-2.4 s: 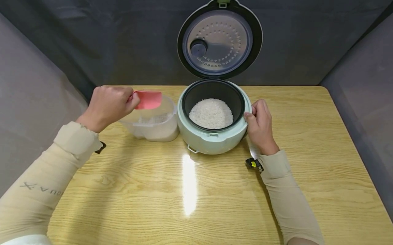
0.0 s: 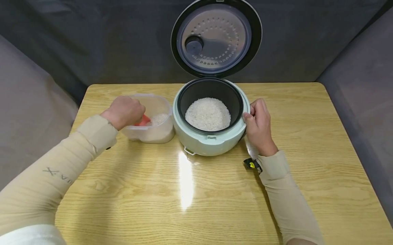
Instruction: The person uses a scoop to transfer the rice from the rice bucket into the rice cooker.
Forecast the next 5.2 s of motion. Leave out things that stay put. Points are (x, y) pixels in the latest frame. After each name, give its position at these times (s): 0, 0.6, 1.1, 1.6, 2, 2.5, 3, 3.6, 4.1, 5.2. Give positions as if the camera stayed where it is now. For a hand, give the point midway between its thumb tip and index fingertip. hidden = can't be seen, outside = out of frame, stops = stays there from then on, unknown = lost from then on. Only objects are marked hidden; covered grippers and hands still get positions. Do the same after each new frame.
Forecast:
pink plastic scoop: (143, 121) (145, 121) (146, 122) (146, 122) (148, 121) (149, 121) (150, 122) (153, 121) (154, 119) (155, 116)
left hand: (141, 117) (145, 120) (146, 122) (146, 121) (150, 123) (151, 124) (151, 122) (151, 121) (153, 118) (152, 115)

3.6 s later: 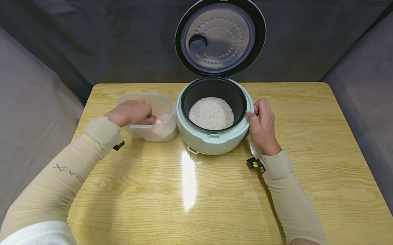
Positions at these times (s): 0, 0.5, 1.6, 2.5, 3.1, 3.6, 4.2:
pink plastic scoop: (157, 120) (157, 118) (158, 115) (154, 109) (149, 105) (145, 100) (159, 93)
left hand: (155, 120) (156, 117) (156, 114) (148, 109) (141, 105) (137, 101) (148, 95)

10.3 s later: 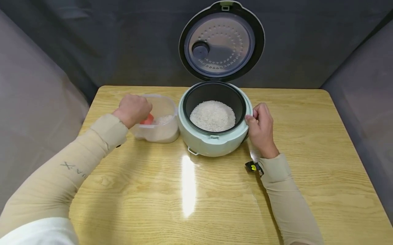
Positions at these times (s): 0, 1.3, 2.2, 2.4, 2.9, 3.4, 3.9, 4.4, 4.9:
pink plastic scoop: (147, 119) (153, 119) (157, 121) (158, 121) (161, 120) (161, 119) (162, 119) (162, 118) (161, 115)
left hand: (147, 112) (153, 118) (158, 121) (159, 120) (160, 119) (160, 120) (160, 119) (162, 119) (159, 115)

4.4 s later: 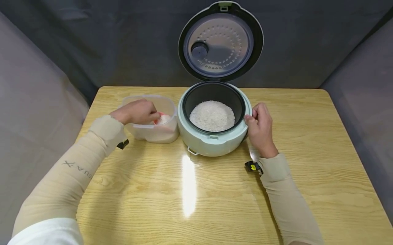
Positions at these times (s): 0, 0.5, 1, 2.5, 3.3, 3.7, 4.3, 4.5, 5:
pink plastic scoop: (161, 118) (161, 116) (159, 110) (153, 98) (175, 95) (183, 98) (192, 99) (195, 100) (196, 104)
left hand: (161, 119) (159, 115) (154, 110) (144, 100) (165, 97) (174, 98) (184, 98) (186, 98) (188, 99)

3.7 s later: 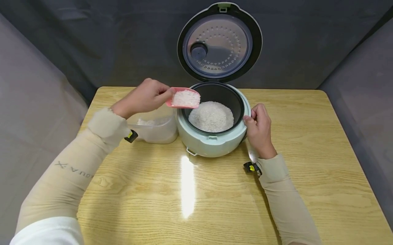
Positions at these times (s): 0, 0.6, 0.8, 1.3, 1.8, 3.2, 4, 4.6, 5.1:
pink plastic scoop: (182, 98) (191, 99) (194, 101) (195, 104) (197, 101) (168, 97) (151, 102) (148, 108) (147, 112)
left hand: (173, 99) (183, 98) (185, 98) (187, 99) (189, 98) (156, 97) (141, 102) (143, 107) (141, 108)

